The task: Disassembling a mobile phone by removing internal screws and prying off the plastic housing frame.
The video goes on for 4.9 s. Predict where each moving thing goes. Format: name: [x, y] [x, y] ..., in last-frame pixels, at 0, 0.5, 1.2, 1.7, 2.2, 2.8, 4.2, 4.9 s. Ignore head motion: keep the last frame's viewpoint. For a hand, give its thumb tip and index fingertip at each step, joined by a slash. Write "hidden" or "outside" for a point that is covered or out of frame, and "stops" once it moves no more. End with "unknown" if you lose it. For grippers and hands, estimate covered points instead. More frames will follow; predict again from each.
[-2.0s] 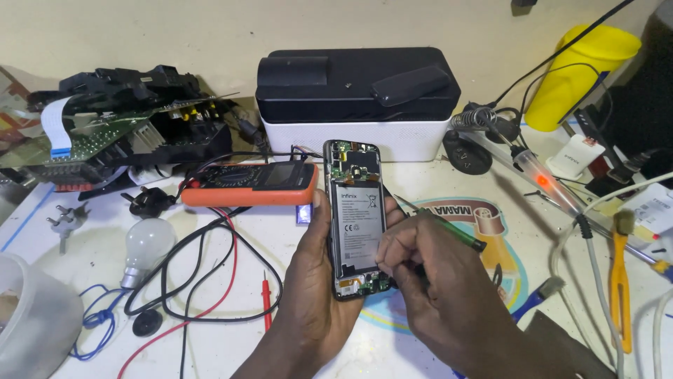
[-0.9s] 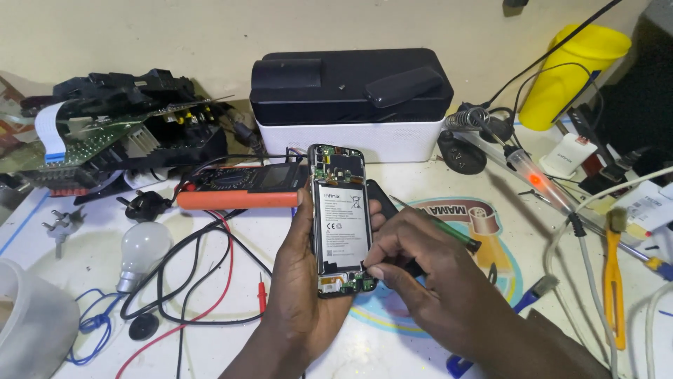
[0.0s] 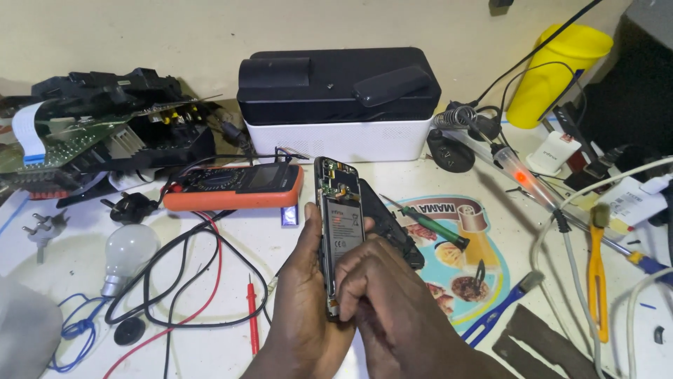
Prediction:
opened Infinix smartphone: [341, 236] [340, 230] [346, 230] [348, 230] [359, 233] [359, 235] [373, 238] [374, 239]
left hand: [308, 209]/[370, 223] [306, 205]/[361, 217] [305, 200]/[364, 194] [308, 204]/[358, 201] [348, 221]/[314, 183] [338, 212]/[328, 192] [372, 231]/[362, 223] [367, 227]/[368, 213]
right hand: [352, 289]/[351, 312] [345, 283]/[369, 290] [378, 260]/[393, 257] [389, 225]/[383, 216] [388, 228]/[382, 232] [390, 226]/[380, 232] [397, 228]/[404, 215] [399, 224]/[413, 211]

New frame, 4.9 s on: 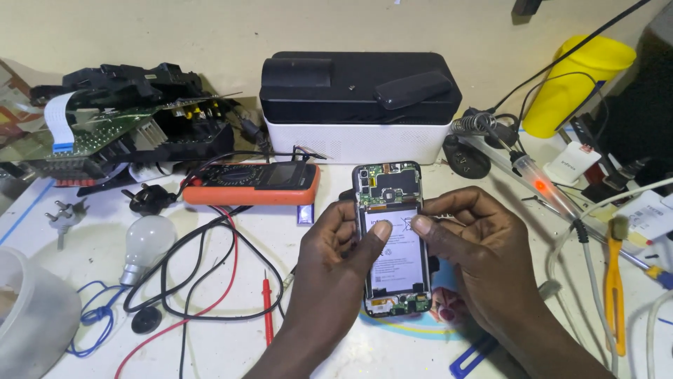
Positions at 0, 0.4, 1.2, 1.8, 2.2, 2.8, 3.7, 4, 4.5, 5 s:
opened Infinix smartphone: [392, 239] [367, 223] [353, 196] [379, 297] [393, 284] [377, 283] [349, 284] [353, 298] [372, 309] [380, 303]
soldering iron with glowing clear handle: [538, 183] [538, 183] [538, 183] [538, 183] [538, 183] [538, 183] [553, 168] [582, 154] [602, 184] [619, 215]
black soldering iron stand with metal coil: [468, 147] [468, 147] [468, 147] [468, 147] [468, 147] [468, 147] [470, 163] [484, 171] [498, 200] [484, 198]
left hand: [387, 226]/[388, 212] [353, 205]/[352, 199] [344, 201]/[332, 187] [410, 261]/[422, 238] [413, 256]/[396, 217] [393, 234]/[355, 207] [376, 235]/[332, 202] [385, 254]/[347, 214] [403, 273]/[372, 227] [407, 269]/[370, 228]
right hand: [417, 225]/[431, 213] [414, 227]/[414, 218] [416, 234]/[417, 212] [434, 212]/[418, 205] [430, 231]/[429, 212] [570, 166]/[561, 158] [540, 192]/[546, 156] [612, 138]/[553, 139] [627, 156]/[592, 174] [596, 197]/[585, 190]

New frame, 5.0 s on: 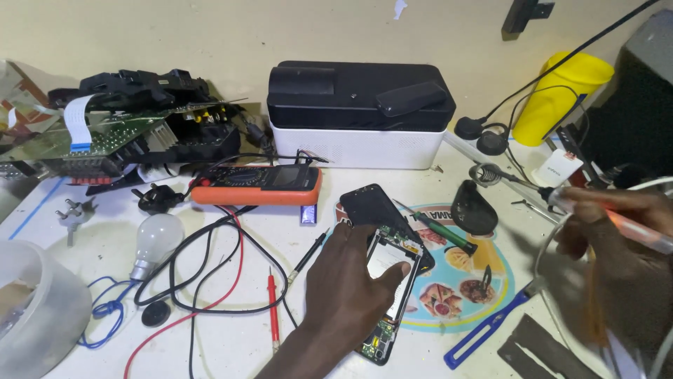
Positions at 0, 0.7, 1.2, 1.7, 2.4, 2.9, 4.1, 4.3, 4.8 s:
opened Infinix smartphone: [383, 293] [404, 294] stops
soldering iron with glowing clear handle: [597, 214] [612, 217] [610, 236] [661, 258] [648, 206] [671, 210] [605, 230] [572, 242] [526, 251]
black soldering iron stand with metal coil: [477, 199] [492, 209] [507, 212] [484, 194] [476, 191] stops
left hand: [406, 266]/[371, 227] [498, 198]/[496, 171] [513, 197]/[497, 174] [482, 184]/[469, 161] [446, 251]/[459, 258] [484, 294]/[492, 286] [369, 250]/[375, 248] [372, 246]/[382, 246] [388, 231]/[375, 240]
right hand: [577, 197]/[568, 192] [579, 196]/[582, 201] [572, 230]/[572, 218] [628, 244]/[636, 231] [661, 188]/[644, 195] outside/[642, 199] [605, 213]/[582, 218] [571, 233]/[553, 235] [519, 246]/[505, 238]

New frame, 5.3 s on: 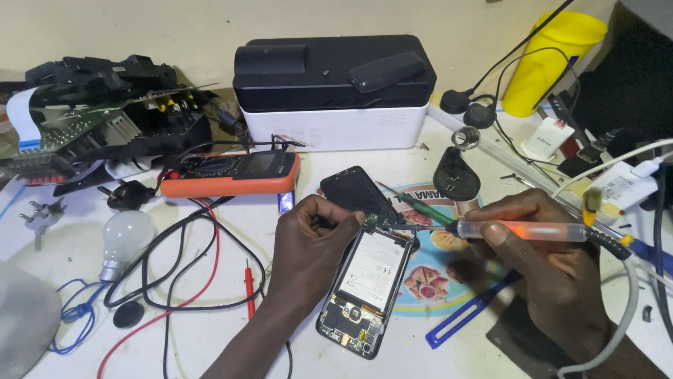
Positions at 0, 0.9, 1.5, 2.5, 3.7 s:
opened Infinix smartphone: [367, 286] [368, 289] [368, 294] [377, 299] [386, 305]
soldering iron with glowing clear handle: [498, 231] [503, 240] [501, 259] [512, 268] [517, 260]
left hand: [360, 214]/[348, 226] [365, 218]/[352, 233] [367, 221]/[355, 233] [370, 224]/[358, 236] [367, 229]/[356, 242]
right hand: [493, 227]/[477, 219] [495, 235]/[477, 228] [493, 260]/[465, 252] [501, 261]/[476, 252] [503, 258]/[492, 248]

